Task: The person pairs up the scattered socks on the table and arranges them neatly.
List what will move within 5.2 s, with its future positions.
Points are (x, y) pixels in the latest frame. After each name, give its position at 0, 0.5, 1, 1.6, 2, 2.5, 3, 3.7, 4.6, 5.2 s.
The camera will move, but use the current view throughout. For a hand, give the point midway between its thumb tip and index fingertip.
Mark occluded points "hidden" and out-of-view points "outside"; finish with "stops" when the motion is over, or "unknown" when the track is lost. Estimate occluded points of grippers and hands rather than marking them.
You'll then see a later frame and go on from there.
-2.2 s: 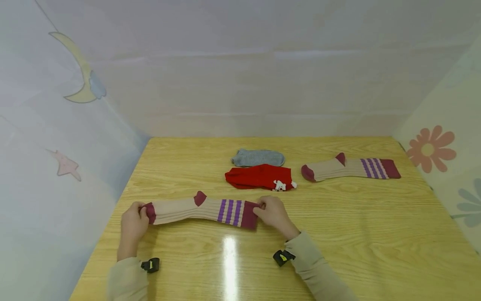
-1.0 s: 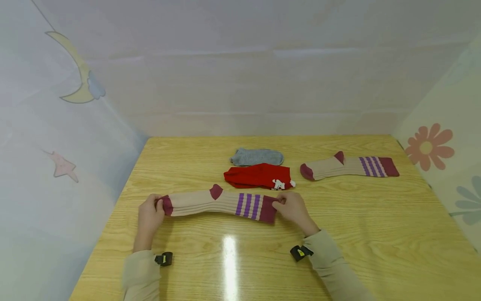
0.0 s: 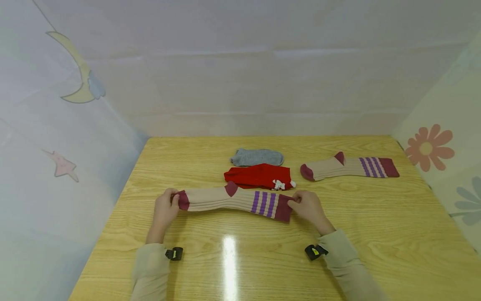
beige sock with purple stripes: (234, 199) (240, 199) (249, 200) (259, 202) (263, 203) (263, 202) (264, 202) (266, 197) stops
left hand: (182, 195) (190, 195) (199, 197) (209, 198) (215, 199) (218, 199) (219, 200) (222, 193) (261, 181) (279, 174)
right hand: (296, 203) (304, 203) (314, 204) (323, 207) (326, 208) (324, 207) (324, 205) (326, 200) (348, 189) (366, 180)

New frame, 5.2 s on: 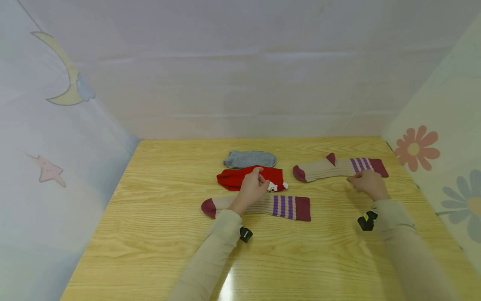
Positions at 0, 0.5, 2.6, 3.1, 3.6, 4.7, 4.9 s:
left hand: (272, 175) (286, 173) (304, 174) (303, 171) (307, 164) (297, 155) (295, 154)
right hand: (357, 180) (373, 175) unknown

